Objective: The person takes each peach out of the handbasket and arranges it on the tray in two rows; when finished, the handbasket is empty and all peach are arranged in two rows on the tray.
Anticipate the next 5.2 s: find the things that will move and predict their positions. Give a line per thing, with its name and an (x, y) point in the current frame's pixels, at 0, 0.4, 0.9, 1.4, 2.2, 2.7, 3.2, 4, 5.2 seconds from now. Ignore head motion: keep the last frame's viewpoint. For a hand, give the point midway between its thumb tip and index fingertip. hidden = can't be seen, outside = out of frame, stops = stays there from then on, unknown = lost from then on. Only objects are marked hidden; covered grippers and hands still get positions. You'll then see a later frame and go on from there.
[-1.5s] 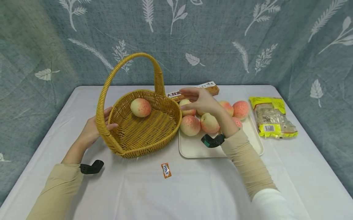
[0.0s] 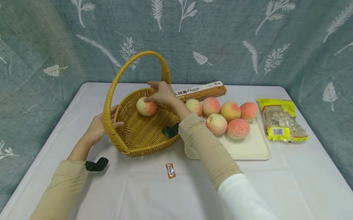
pink and pale yellow peach: (147, 106) (146, 106) (147, 104) (146, 105) (152, 100) (160, 99) (166, 103) (190, 103) (245, 113)
right hand: (140, 92) (138, 97) (138, 102) (139, 104) (146, 98) (154, 97) (160, 101) (184, 102) (238, 111)

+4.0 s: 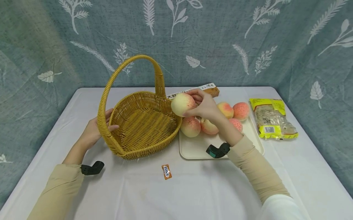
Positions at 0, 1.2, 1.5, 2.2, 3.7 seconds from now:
pink and pale yellow peach: (183, 105) (236, 113) (247, 116) (258, 127) (252, 128)
right hand: (178, 104) (229, 111) (242, 115) (249, 122) (241, 123)

